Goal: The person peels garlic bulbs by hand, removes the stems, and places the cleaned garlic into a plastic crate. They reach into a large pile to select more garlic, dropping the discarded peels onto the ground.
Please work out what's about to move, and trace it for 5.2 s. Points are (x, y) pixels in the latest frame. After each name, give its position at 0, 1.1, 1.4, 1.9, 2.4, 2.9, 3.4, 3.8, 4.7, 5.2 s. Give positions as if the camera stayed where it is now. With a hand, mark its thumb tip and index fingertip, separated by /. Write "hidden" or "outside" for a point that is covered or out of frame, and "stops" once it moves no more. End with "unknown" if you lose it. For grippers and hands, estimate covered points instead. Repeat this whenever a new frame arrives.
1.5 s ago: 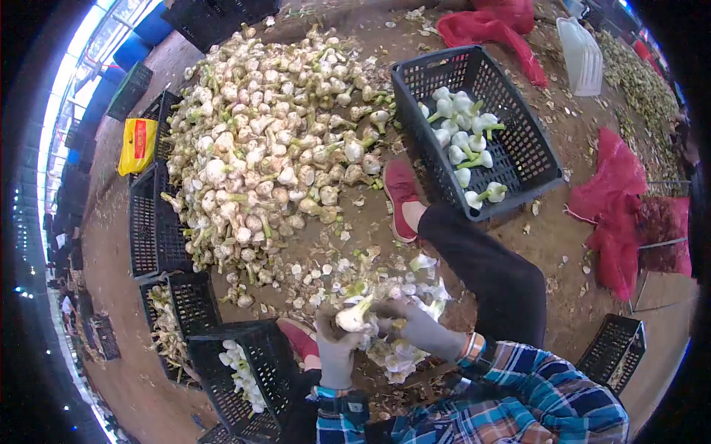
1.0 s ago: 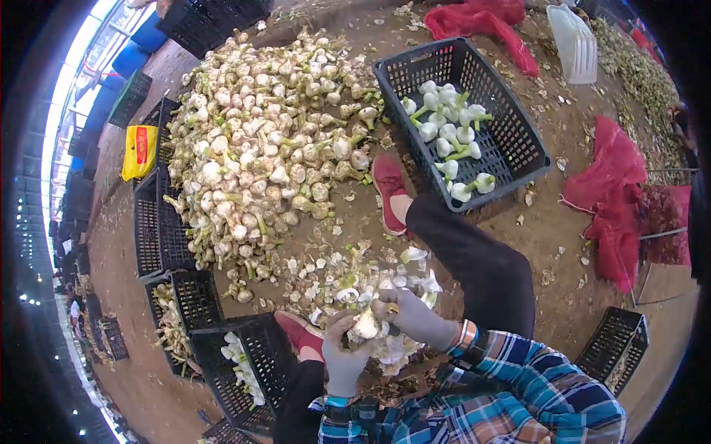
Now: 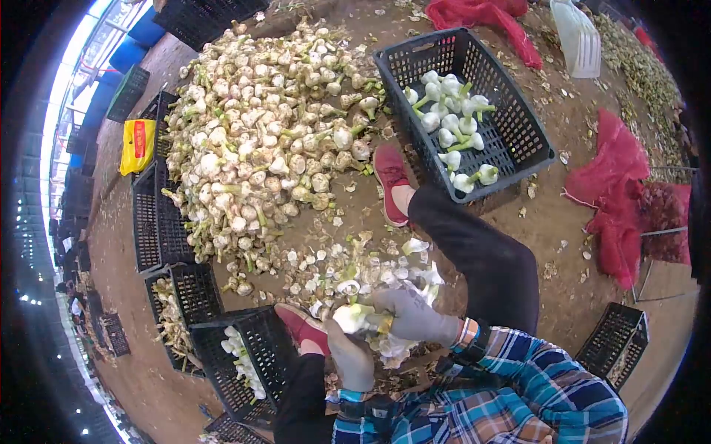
garlic bulb: (349, 319) (291, 324) (210, 374) hidden hidden hidden hidden hidden hidden hidden
garlic bulb: hidden hidden hidden hidden (280, 276) (366, 309) (366, 318) (360, 320) (348, 317) (290, 326)
small knife: (383, 325) (400, 362) hidden hidden hidden (390, 296) (394, 303) (391, 313) (387, 322) (400, 364)
left hand: (350, 321)/(347, 306) (275, 324)/(285, 307) (216, 364)/(220, 341) (268, 271)/(256, 258) (286, 277)/(278, 265) (375, 325)/(352, 305) (375, 334)/(352, 314) (371, 334)/(348, 315) (346, 318)/(342, 308) (278, 327)/(283, 310)
right hand: (369, 322)/(367, 304) (402, 373)/(383, 371) (405, 349)/(396, 342) (382, 337)/(367, 322) (359, 328)/(358, 317) (374, 296)/(375, 299) (373, 304)/(386, 307) (375, 316)/(385, 310) (374, 322)/(382, 312) (402, 370)/(389, 361)

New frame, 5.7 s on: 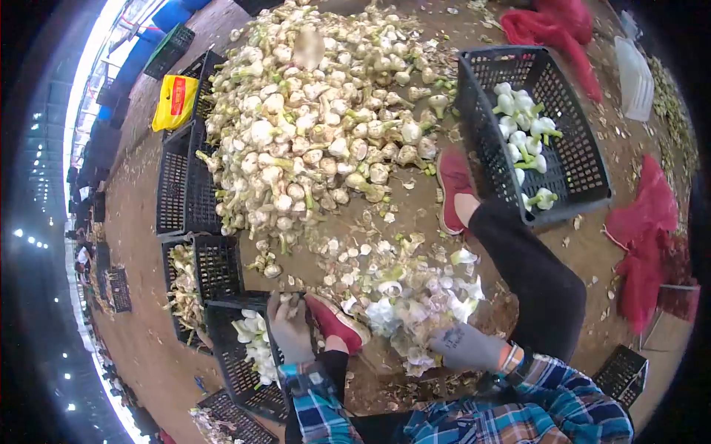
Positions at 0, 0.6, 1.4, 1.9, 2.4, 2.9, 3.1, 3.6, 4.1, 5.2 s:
garlic bulb: hidden hidden (345, 249) (421, 316) (437, 336) (428, 339) (426, 337) (416, 333) (398, 340) (410, 339)
small knife: hidden hidden hidden hidden (465, 320) (459, 329) (456, 326) (446, 341) (444, 346) hidden
left hand: (277, 306)/(273, 293) (263, 247)/(247, 246) (354, 254)/(352, 249) (428, 329)/(409, 308) (440, 350)/(427, 331) (434, 354)/(416, 335) (433, 349)/(417, 332) (416, 339)/(411, 320) (409, 336)/(401, 324) (415, 340)/(411, 329)
right hand: (440, 358)/(432, 346) (421, 330)/(418, 319) (433, 343)/(423, 326) (443, 306)/(436, 308) (449, 313)/(447, 322) (444, 326)/(437, 324) (440, 331)/(434, 322) (435, 338)/(434, 322) (432, 347)/(430, 339) (431, 346)/(430, 337)

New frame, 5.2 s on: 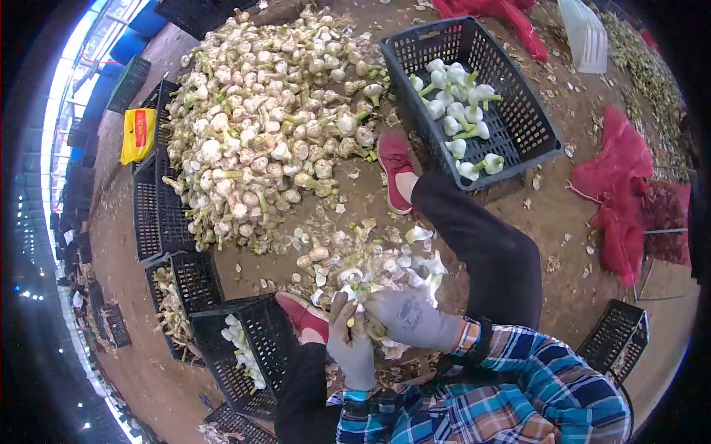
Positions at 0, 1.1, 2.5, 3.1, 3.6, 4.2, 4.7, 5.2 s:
garlic bulb: (303, 261) (303, 262) (360, 316) (348, 319) (334, 325) (226, 361) hidden hidden
garlic bulb: (319, 254) (319, 254) (319, 254) (319, 254) (319, 254) (319, 254) (317, 252) (354, 306)
small knife: hidden hidden (387, 308) (383, 327) (391, 312) hidden hidden (385, 291)
left hand: (358, 316)/(352, 306) (305, 266)/(293, 259) (374, 326)/(345, 312) (342, 318)/(348, 301) (348, 319)/(345, 308) (231, 361)/(231, 337) (319, 252)/(306, 248) (367, 312)/(340, 291)
right hand: (378, 321)/(376, 312) (394, 335)/(376, 326) (371, 303)/(373, 300) (369, 323)/(367, 308) (374, 325)/(374, 313) (411, 347)/(396, 340) (396, 327)/(378, 315) (367, 290)/(367, 288)

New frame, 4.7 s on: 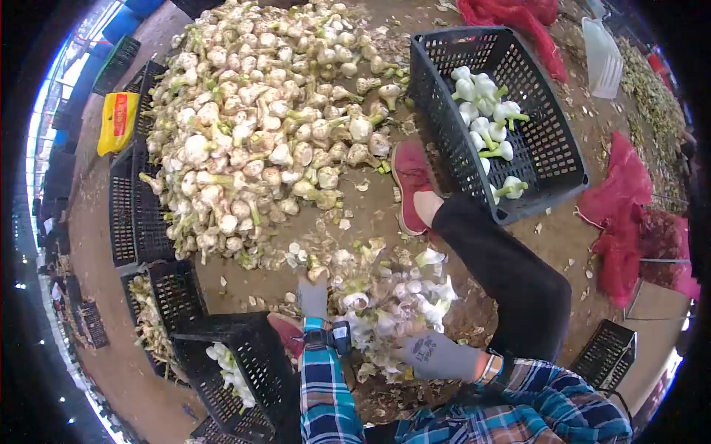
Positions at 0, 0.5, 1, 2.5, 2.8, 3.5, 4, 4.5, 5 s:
garlic bulb: (318, 274) (379, 356) (387, 371) (382, 366) (367, 383) (297, 373) (352, 337) hidden hidden
small knife: hidden (414, 338) (421, 359) (428, 367) (422, 375) (426, 409) hidden hidden hidden
left hand: (321, 275)/(305, 268) (392, 359)/(367, 342) (397, 378)/(370, 360) (367, 369)/(368, 345) (377, 371)/(379, 365) (289, 370)/(284, 347) (332, 336)/(346, 315) (352, 232)/(337, 209) (384, 196)/(370, 180)
right hand: (415, 366)/(396, 355) (397, 339)/(392, 333) (404, 358)/(406, 352) (409, 385)/(403, 372) (411, 388)/(398, 372) (426, 414)/(413, 402) (410, 376)/(398, 365) (419, 280)/(405, 266) (428, 198)/(417, 179)

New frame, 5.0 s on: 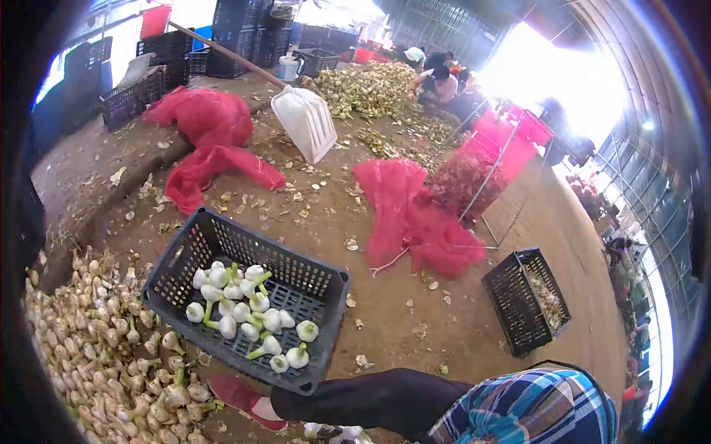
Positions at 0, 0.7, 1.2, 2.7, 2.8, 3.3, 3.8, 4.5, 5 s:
left hand: (235, 430)/(218, 426) outside outside outside outside outside outside unknown
right hand: (251, 427)/(233, 419) outside outside outside outside outside outside outside outside

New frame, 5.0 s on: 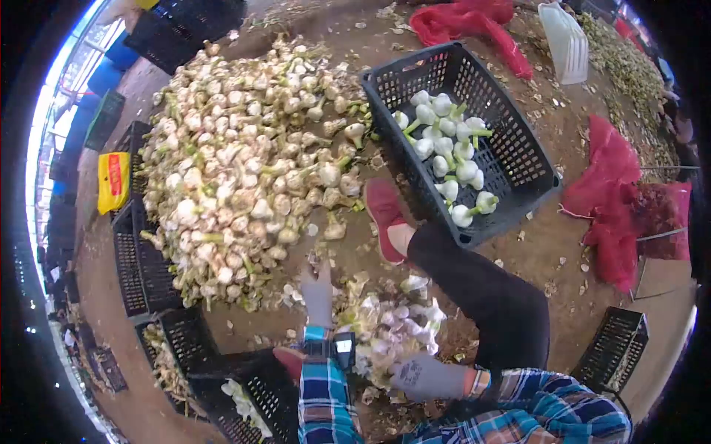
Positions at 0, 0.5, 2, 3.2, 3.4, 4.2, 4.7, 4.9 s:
garlic bulb: (334, 230) (335, 255) (365, 382) (359, 369) (361, 376) (315, 341) (465, 133) (465, 133)
left hand: (326, 263)/(311, 258) (327, 260)/(328, 254) (380, 398)/(353, 372) (341, 383)/(352, 368) (358, 383)/(356, 373) (304, 364)/(308, 345) (311, 262)/(295, 255) (298, 242)/(274, 237)
right hand: (406, 391)/(401, 383) (390, 382)/(374, 370) (391, 387)/(397, 382) (387, 386)/(392, 378) (389, 390)/(393, 381) (414, 397)/(398, 386) (409, 393)/(388, 379) (405, 387)/(381, 372)

